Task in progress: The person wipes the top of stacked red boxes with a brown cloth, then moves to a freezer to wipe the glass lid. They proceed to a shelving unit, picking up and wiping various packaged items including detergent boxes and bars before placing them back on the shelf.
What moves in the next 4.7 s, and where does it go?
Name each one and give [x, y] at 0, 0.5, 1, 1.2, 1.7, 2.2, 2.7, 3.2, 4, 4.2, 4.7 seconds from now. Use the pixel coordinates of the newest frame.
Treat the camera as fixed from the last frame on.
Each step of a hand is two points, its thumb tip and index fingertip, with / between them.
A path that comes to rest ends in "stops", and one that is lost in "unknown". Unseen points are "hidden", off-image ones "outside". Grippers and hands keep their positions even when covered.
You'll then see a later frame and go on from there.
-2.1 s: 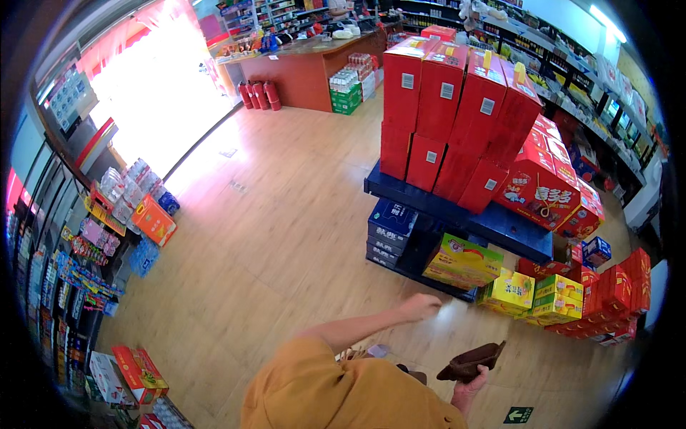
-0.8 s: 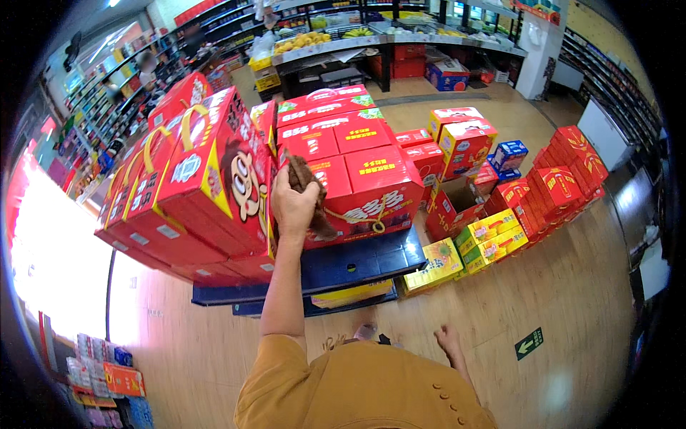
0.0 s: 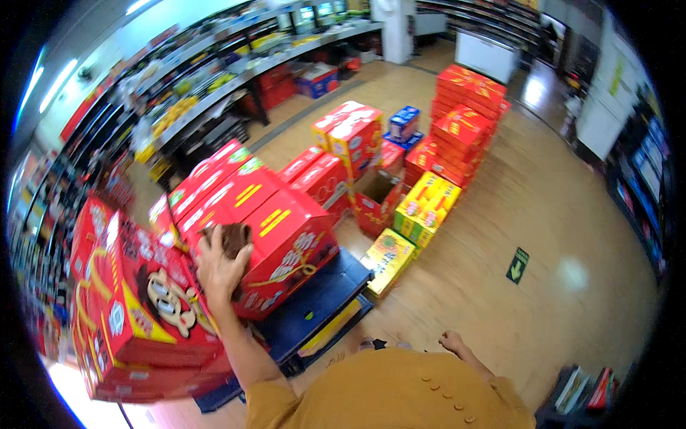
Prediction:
brown cloth: [230, 241] [262, 215] [439, 285] [448, 294] [469, 255] [483, 181] [494, 153] [467, 135] [457, 130] stops
left hand: [246, 249]/[218, 229] [265, 224]/[248, 200] [443, 283]/[450, 268] [451, 285]/[456, 290] [466, 239]/[474, 242] [484, 171]/[469, 164] [492, 144]/[486, 141] [459, 125]/[454, 125] [454, 126]/[446, 122] [450, 124]/[443, 124] [456, 130]/[443, 124]
right hand: [439, 340]/[443, 336] [440, 363]/[444, 361] [431, 405]/[434, 407] [427, 411]/[426, 417] [496, 346]/[496, 345] [517, 306]/[517, 306] [525, 301]/[524, 305] [548, 236]/[548, 238] [543, 204]/[542, 206] [536, 178]/[535, 181] [522, 156]/[519, 156]

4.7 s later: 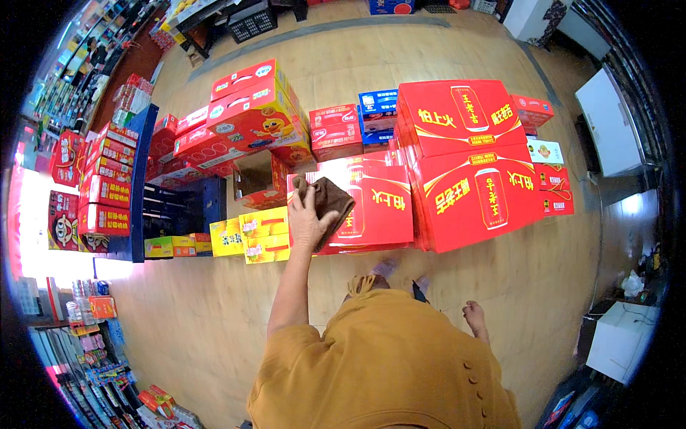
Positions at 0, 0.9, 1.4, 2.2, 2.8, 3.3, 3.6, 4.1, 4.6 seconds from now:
brown cloth: [326, 204] [324, 177] [331, 231] [473, 211] [513, 192] [474, 197] [450, 186] [502, 144] [453, 94]
left hand: [332, 211]/[309, 188] [323, 180]/[316, 161] [336, 242]/[324, 225] [465, 218]/[474, 200] [510, 197]/[519, 179] [471, 205]/[472, 183] [449, 192]/[442, 170] [500, 147]/[501, 131] [453, 97]/[448, 82]
right hand: [465, 309]/[468, 302] [468, 322]/[468, 317] [463, 321]/[466, 315] [456, 335]/[456, 335] [463, 334]/[462, 334] [473, 331]/[473, 331] [477, 327]/[477, 327] [494, 315]/[493, 315] [513, 290]/[513, 286]

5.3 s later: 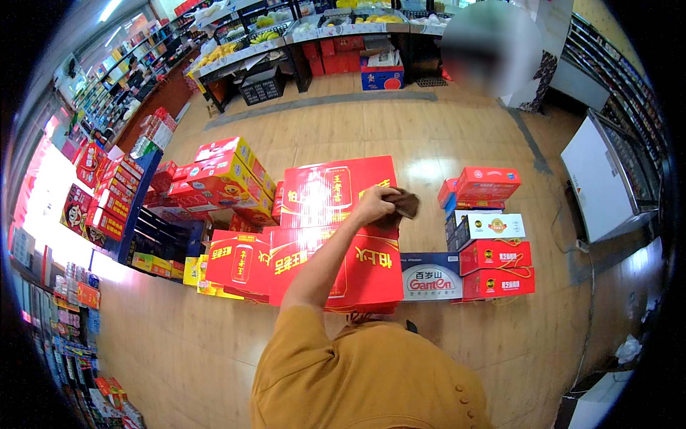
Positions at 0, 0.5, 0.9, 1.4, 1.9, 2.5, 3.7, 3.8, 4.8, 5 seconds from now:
brown cloth: [398, 206] [321, 235] [350, 241] [462, 294] [507, 314] [554, 287] [623, 226] [625, 227] [634, 214] [632, 215]
left hand: [391, 208]/[398, 195] [316, 238]/[313, 225] [350, 253]/[343, 237] [462, 290]/[466, 280] [508, 304]/[509, 310] [559, 278]/[558, 280] [627, 206]/[624, 214] [628, 206]/[625, 213] [638, 198]/[633, 200] [635, 195]/[630, 194]
right hand: [448, 356]/[450, 355] [450, 358]/[451, 358] [450, 365]/[449, 366] [438, 390]/[435, 395] [431, 414]/[427, 420] [468, 399]/[463, 403] [568, 340]/[567, 340] [567, 338]/[565, 339] [581, 323]/[579, 324] [584, 325]/[581, 327]

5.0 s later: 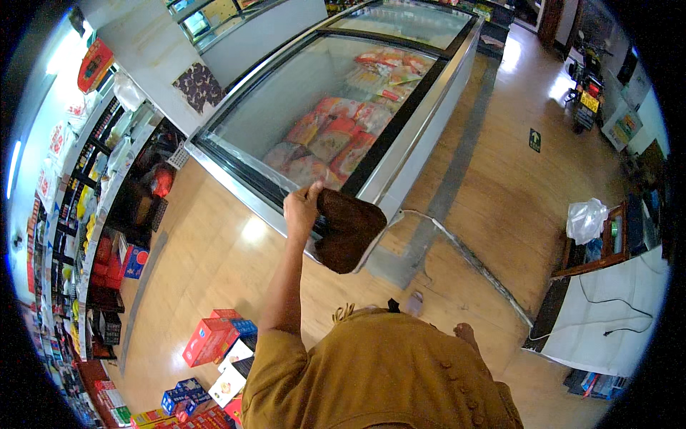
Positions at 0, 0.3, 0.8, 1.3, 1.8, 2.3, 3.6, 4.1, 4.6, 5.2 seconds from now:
brown cloth: [346, 230] [342, 222] [348, 220] [379, 171] [427, 103] [434, 95] [447, 43] [457, 28] [403, 22] [404, 43]
left hand: [319, 184]/[311, 193] [307, 169]/[302, 179] [355, 224]/[346, 200] [385, 171]/[379, 155] [438, 106]/[431, 94] [446, 102]/[440, 86] [455, 50]/[452, 45] [465, 34]/[463, 30] [409, 26]/[405, 24] [409, 43]/[404, 43]
right hand: [454, 327]/[453, 331] [459, 326]/[458, 330] [465, 336]/[464, 337] [462, 325]/[463, 328] [480, 276]/[481, 278] [486, 260]/[488, 262] [505, 196]/[506, 199] [514, 142]/[513, 143] [493, 55]/[492, 55] [469, 31]/[467, 29]

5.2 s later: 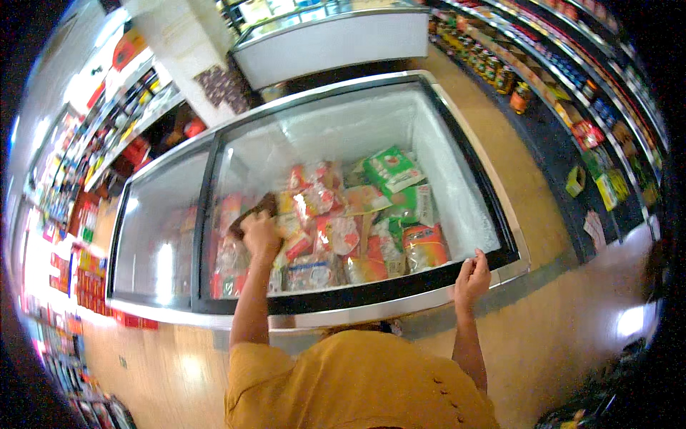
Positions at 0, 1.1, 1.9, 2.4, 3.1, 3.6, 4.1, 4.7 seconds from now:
brown cloth: [256, 220] [223, 220] [333, 212] [381, 224] [220, 194] [380, 134] [471, 206] [397, 250]
left hand: [273, 221]/[267, 216] [238, 214]/[230, 214] [346, 231]/[341, 223] [381, 248]/[385, 234] [234, 187]/[228, 190] [386, 138]/[382, 131] [465, 220]/[475, 211] [420, 256]/[417, 244]
right hand: [469, 260]/[476, 250] [479, 253]/[488, 244] [470, 252]/[480, 245] [473, 252]/[482, 245] [473, 261]/[483, 253] [460, 255]/[470, 250] [463, 247]/[475, 245] outside

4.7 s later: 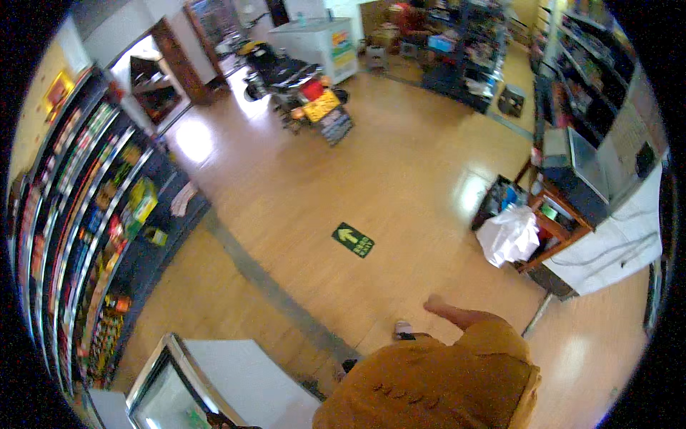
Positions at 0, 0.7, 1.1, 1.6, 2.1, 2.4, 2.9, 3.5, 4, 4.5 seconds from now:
brown cloth: [223, 423] [368, 212] [395, 159] [463, 148] [481, 136] [491, 133] [510, 126] [522, 122] [548, 103] [573, 94]
left hand: [217, 407]/[214, 410] [360, 195]/[364, 201] [398, 157]/[397, 160] [462, 134]/[466, 144] [481, 129]/[481, 136] [491, 129]/[494, 132] [432, 140]/[429, 143] [449, 130]/[447, 133] [465, 115]/[464, 117] [486, 114]/[484, 115]
right hand: [423, 306]/[427, 307] [451, 303]/[452, 305] [457, 305]/[455, 308] [484, 252]/[483, 258] [494, 137]/[483, 140] [502, 136]/[495, 135] [520, 126]/[513, 127] [530, 123]/[525, 122] [556, 103]/[554, 107] [571, 92]/[575, 97]

